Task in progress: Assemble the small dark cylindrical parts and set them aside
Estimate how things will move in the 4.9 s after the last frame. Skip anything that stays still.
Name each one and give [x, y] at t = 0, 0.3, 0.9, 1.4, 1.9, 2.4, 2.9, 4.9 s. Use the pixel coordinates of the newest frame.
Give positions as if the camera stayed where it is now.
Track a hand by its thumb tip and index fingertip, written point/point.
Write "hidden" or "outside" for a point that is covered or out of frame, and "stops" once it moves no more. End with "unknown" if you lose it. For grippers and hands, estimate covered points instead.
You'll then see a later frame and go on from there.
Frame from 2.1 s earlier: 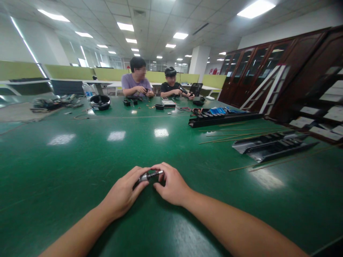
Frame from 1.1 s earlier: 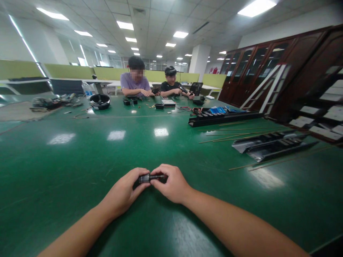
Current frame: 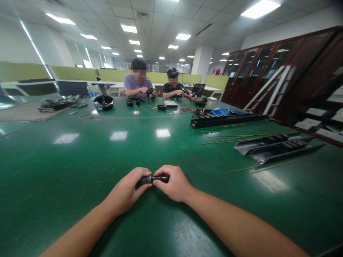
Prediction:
dark cylindrical part with metal collar and shaft: [148, 180] [148, 179] [147, 179] [146, 177] [145, 177] [144, 176] [144, 174] hidden
left hand: [148, 185]/[150, 176] [148, 185]/[150, 176] [148, 184]/[150, 175] [147, 183]/[149, 174] [146, 182]/[148, 173] [146, 181]/[147, 172] [145, 180]/[146, 170] unknown

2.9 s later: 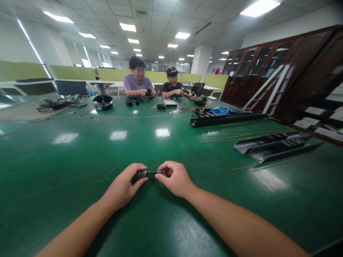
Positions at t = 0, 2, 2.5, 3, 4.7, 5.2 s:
right hand: [157, 176]/[158, 174] [155, 183]/[157, 179] [154, 186]/[156, 183] [153, 189]/[154, 185] [153, 196]/[152, 189] [154, 196]/[151, 189]

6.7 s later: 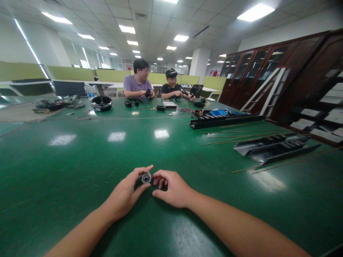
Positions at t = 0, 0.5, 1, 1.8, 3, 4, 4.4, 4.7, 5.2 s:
left hand: [147, 184]/[149, 172] [148, 188]/[154, 178] [149, 190]/[154, 176] [149, 184]/[151, 175] [150, 188]/[151, 180] stops
right hand: [154, 195]/[150, 181] [152, 190]/[151, 183] [151, 193]/[149, 184] [159, 186]/[154, 168] [155, 187]/[153, 182] [155, 186]/[153, 183] stops

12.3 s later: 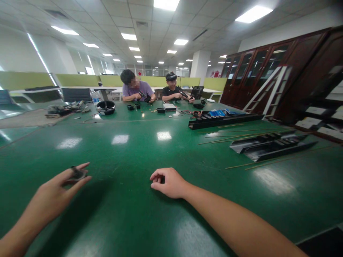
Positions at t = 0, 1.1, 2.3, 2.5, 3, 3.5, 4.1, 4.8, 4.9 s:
dark cylindrical part with metal collar and shaft: [78, 173] [143, 179] [144, 179] [143, 179] [143, 179] [142, 178] [141, 178] stops
left hand: [97, 174]/[97, 163] [145, 182]/[147, 176] [146, 182]/[147, 175] [145, 182]/[147, 175] [145, 182]/[147, 175] [144, 181]/[146, 175] [143, 181]/[145, 175] stops

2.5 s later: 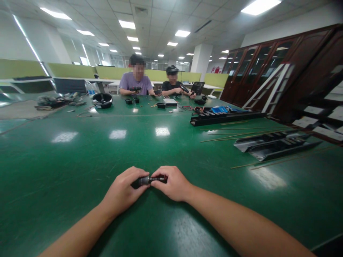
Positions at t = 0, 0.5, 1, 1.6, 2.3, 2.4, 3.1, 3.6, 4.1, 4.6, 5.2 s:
dark cylindrical part with metal collar and shaft: [145, 181] [144, 180] [144, 180] [142, 179] [140, 178] [140, 178] [140, 177] [138, 176] [137, 176] [137, 176] [136, 174]
left hand: [147, 184]/[149, 176] [146, 183]/[148, 176] [145, 183]/[148, 176] [144, 183]/[147, 176] [143, 182]/[145, 174] [143, 182]/[145, 174] [142, 181]/[143, 173] [141, 180]/[143, 172] [140, 180]/[142, 171] [140, 179]/[141, 171] [140, 179]/[139, 170]

